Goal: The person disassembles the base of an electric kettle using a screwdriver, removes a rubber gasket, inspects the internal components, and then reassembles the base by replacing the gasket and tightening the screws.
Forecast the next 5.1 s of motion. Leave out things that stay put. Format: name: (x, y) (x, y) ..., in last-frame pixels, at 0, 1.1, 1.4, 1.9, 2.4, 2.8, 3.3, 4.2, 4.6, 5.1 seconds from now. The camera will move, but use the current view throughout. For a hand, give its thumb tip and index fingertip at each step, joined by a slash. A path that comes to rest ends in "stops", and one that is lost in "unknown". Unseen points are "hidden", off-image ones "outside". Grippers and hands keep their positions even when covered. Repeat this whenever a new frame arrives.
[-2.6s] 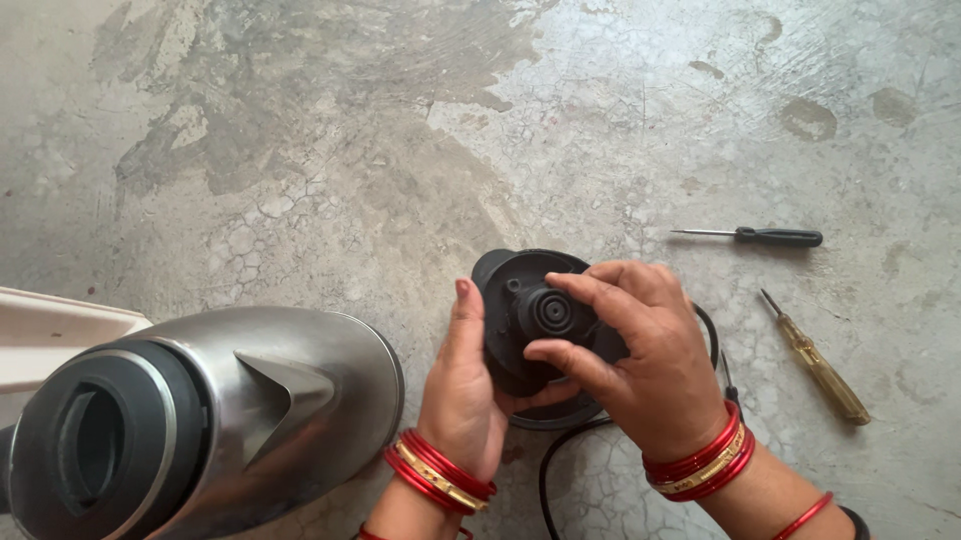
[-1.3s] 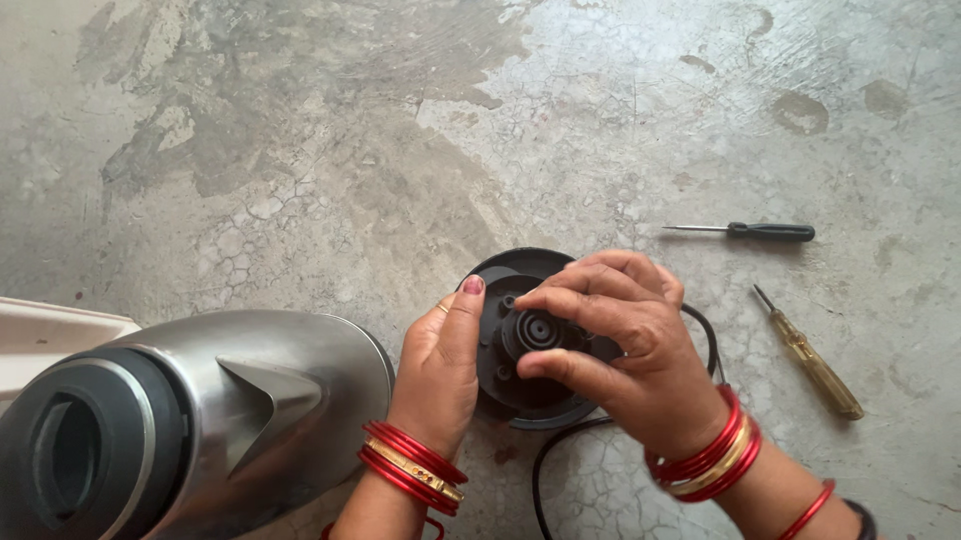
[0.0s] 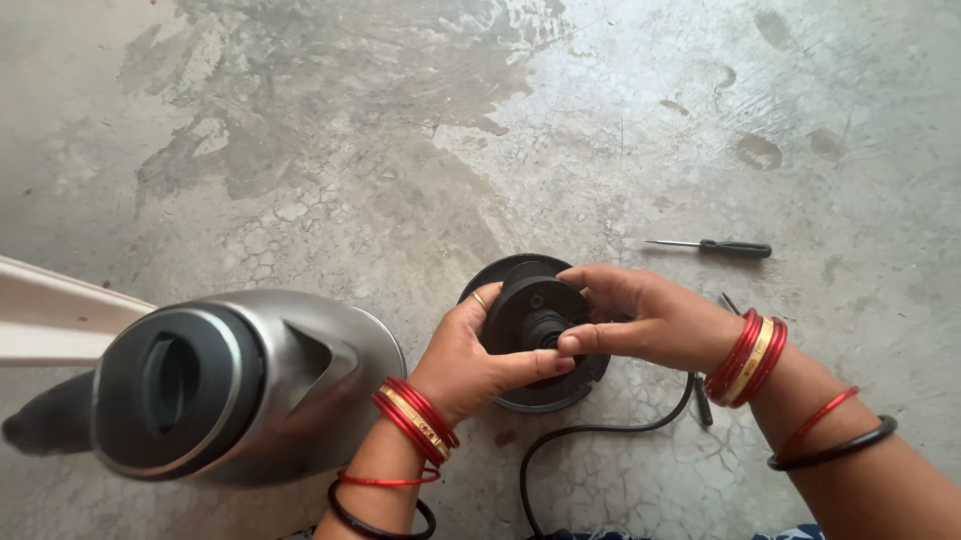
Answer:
round black kettle base: (535, 336) (541, 336) (543, 323) (538, 314) (523, 298) (518, 291) (567, 330) (562, 332) (567, 337) (559, 338)
black connector cover plate: (538, 321) (550, 322) (546, 304) (538, 294) (531, 279) (525, 274) (570, 319) (563, 325) (566, 329) (557, 328)
left hand: (561, 360)/(543, 300) (486, 317)/(485, 326) (489, 307)/(509, 305) (482, 297)/(507, 286) (475, 288)/(495, 268) (512, 295)/(484, 266) (532, 326)/(526, 287) (544, 330)/(524, 286) (547, 337)/(526, 292) (545, 333)/(515, 289)
right hand: (576, 341)/(552, 288) (553, 327)/(572, 270) (557, 338)/(559, 290) (549, 345)/(543, 288) (555, 336)/(544, 280) (533, 355)/(531, 296) (605, 320)/(613, 287) (591, 330)/(630, 271) (591, 329)/(624, 274) (581, 331)/(609, 272)

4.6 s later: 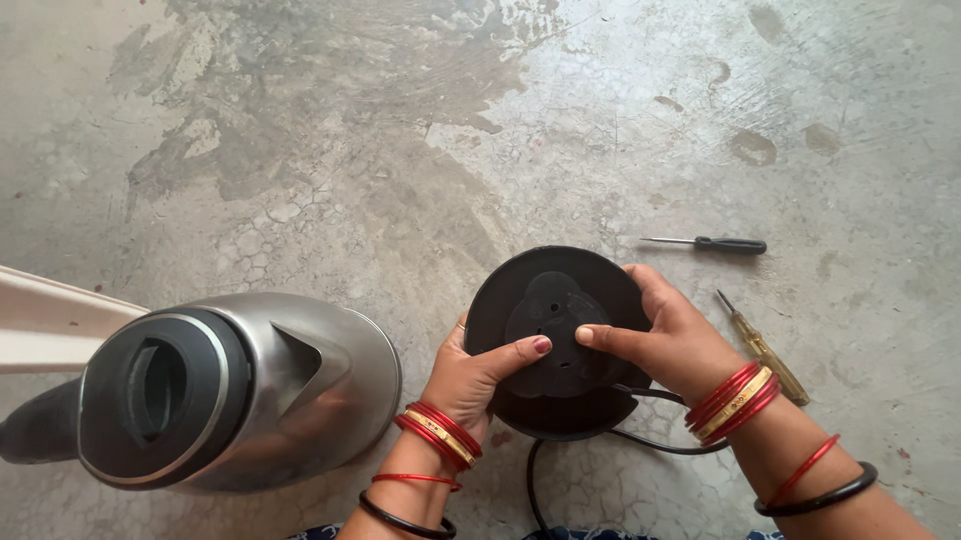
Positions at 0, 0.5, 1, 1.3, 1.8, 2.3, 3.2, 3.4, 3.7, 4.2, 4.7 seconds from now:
round black kettle base: (560, 342) (552, 342) (521, 337) (526, 345) (531, 344) (526, 349) (526, 343) (529, 342) (530, 337) (524, 330) (517, 329)
black connector cover plate: (559, 333) (550, 333) (521, 328) (526, 335) (531, 329) (518, 329) (526, 330) (529, 330) (531, 328) (522, 320) (514, 319)
small metal screw: hidden hidden (643, 339) (643, 339) (643, 339) (643, 339) (643, 339) (643, 339) (615, 339) (551, 337) (540, 340)
left hand: (540, 343)/(518, 296) (538, 339)/(507, 293) (507, 332)/(484, 291) (512, 338)/(487, 300) (523, 334)/(496, 296) (520, 337)/(494, 297) (512, 334)/(486, 298) (514, 332)/(486, 296) (516, 330)/(488, 296) (510, 323)/(483, 294) (504, 321)/(477, 293)
right hand: (584, 333)/(616, 275) (574, 336)/(602, 274) (656, 324)/(657, 315) (656, 328)/(659, 325) (556, 309)/(559, 301) (535, 315)/(534, 309) (642, 286)/(641, 274) (657, 316)/(669, 310) (647, 341)/(656, 331) (562, 333)/(565, 319) (550, 341)/(552, 332)

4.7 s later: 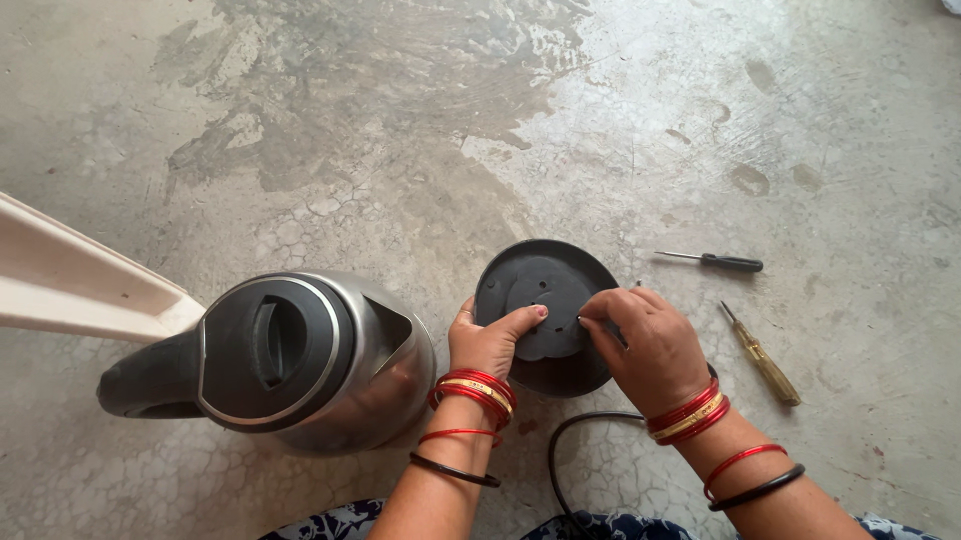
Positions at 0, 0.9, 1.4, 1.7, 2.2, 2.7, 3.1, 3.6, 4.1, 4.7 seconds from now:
yellow tester screwdriver: (763, 359) (763, 359) (763, 359) (763, 359) (763, 359) (763, 359) (763, 359) (763, 359) (763, 359) (732, 239)
small metal screw: (638, 282) (638, 282) (638, 282) (638, 282) (637, 284) (568, 282) (540, 325) hidden hidden hidden
right hand: (586, 321)/(590, 313) (608, 298)/(635, 250) (647, 289)/(654, 284) (636, 284)/(651, 280) (641, 283)/(644, 279) (578, 291)/(575, 287) (551, 333)/(548, 324) (563, 330)/(551, 321) (715, 330)/(740, 299) (712, 290)/(700, 263)

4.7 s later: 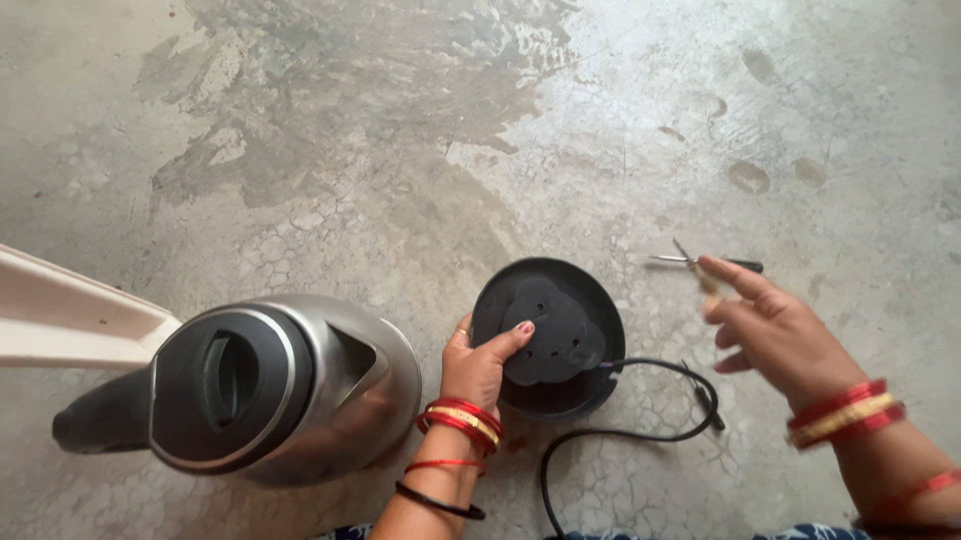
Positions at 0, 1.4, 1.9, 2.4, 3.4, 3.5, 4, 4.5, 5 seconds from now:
round black kettle base: (548, 337) (544, 330) (544, 340) (532, 336) (603, 437) (610, 434) (642, 444) (641, 441) (638, 453)
black connector cover plate: (547, 328) (544, 325) (546, 332) (535, 326) (596, 414) (604, 411) (637, 417) (640, 415) (637, 426)
yellow tester screwdriver: (706, 283) (621, 291) (563, 374) hidden hidden hidden hidden hidden hidden
left hand: (527, 326)/(510, 305) (529, 320)/(507, 294) (532, 326)/(509, 296) (516, 326)/(487, 291) (557, 413)/(526, 361) (563, 414)/(526, 358) (593, 424)/(554, 358) (596, 422)/(550, 351) (590, 433)/(549, 358)
right hand: (714, 307)/(702, 276) (623, 356)/(630, 338) (612, 345)/(667, 355) (637, 377)/(711, 408) outside/(911, 525) unknown

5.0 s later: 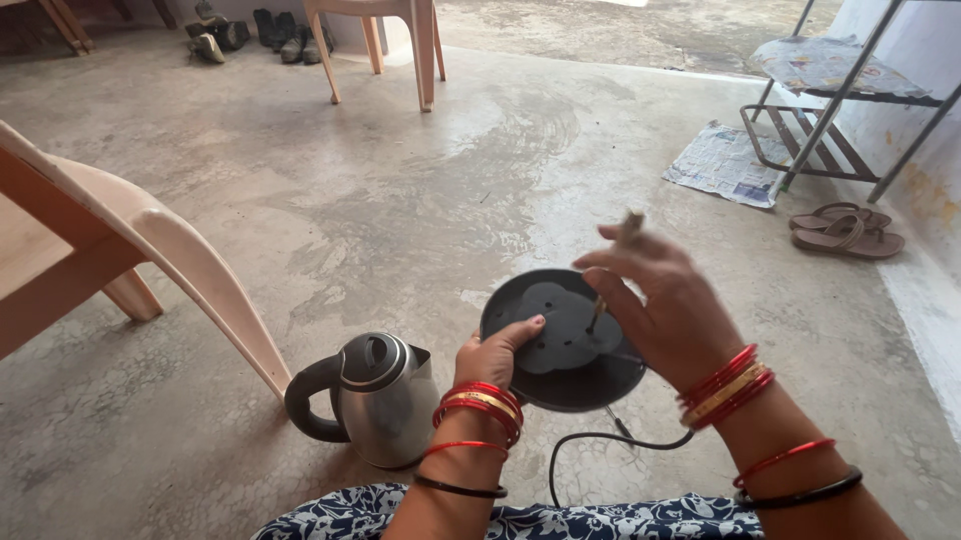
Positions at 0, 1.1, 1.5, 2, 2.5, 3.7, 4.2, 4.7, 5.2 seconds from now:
round black kettle base: (563, 341) (554, 329) (549, 338) (535, 354) (528, 357) (513, 359) (514, 357) (514, 349) (515, 337)
black connector cover plate: (560, 327) (552, 314) (542, 327) (533, 346) (526, 351) (513, 354) (514, 353) (513, 343) (515, 331)
yellow tester screwdriver: (614, 267) hidden hidden hidden hidden hidden hidden hidden (588, 356)
black power cord with plug: (643, 444) (643, 444) (643, 444) (643, 444) (643, 444) (614, 342) (609, 340) (598, 333) (597, 325)
left hand: (537, 317)/(523, 313) (526, 308)/(523, 311) (527, 320)/(512, 314) (522, 338)/(507, 333) (517, 339)/(501, 336) (504, 348)/(487, 348) (504, 348)/(487, 346) (503, 338)/(487, 337) (504, 325)/(488, 325)
right hand: (590, 276)/(586, 252) (678, 278)/(671, 298) (578, 338)/(586, 353) (560, 346)/(561, 343) (559, 348)/(562, 357) (575, 379)/(573, 378) (575, 381)/(573, 369) (575, 376)/(585, 376) (567, 358)/(574, 361)

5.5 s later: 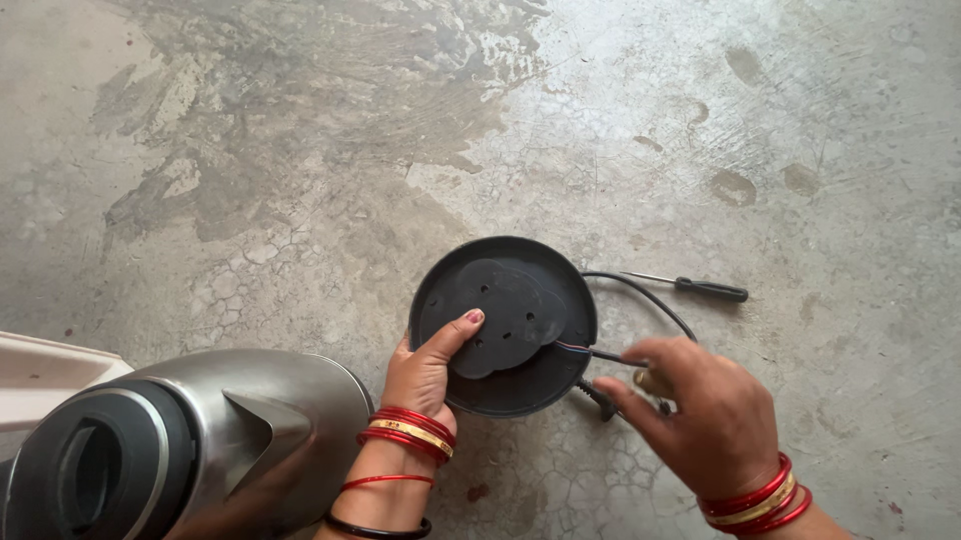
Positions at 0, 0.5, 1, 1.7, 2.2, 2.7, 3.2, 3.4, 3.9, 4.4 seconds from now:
round black kettle base: (503, 326) (497, 325) (500, 335) (516, 355) stops
black connector cover plate: (500, 316) (495, 318) (499, 326) (518, 346) stops
yellow tester screwdriver: (652, 381) (633, 399) (639, 376) (651, 331) (602, 349) (568, 370) (565, 381) (562, 380) (556, 369) (555, 375)
black power cord with plug: (673, 314) (686, 325) (780, 334) (679, 512) stops
left hand: (474, 318)/(455, 301) (472, 319)/(448, 300) (475, 326)/(453, 307) (498, 344)/(473, 319) stops
right hand: (604, 387)/(634, 362) (614, 404)/(628, 385) (857, 386)/(876, 366) (662, 336)/(647, 315) (599, 362)/(601, 335) (557, 373)/(596, 362) (585, 387)/(651, 438) (575, 408)/(602, 368) (550, 357)/(611, 359) (571, 390)/(583, 361)

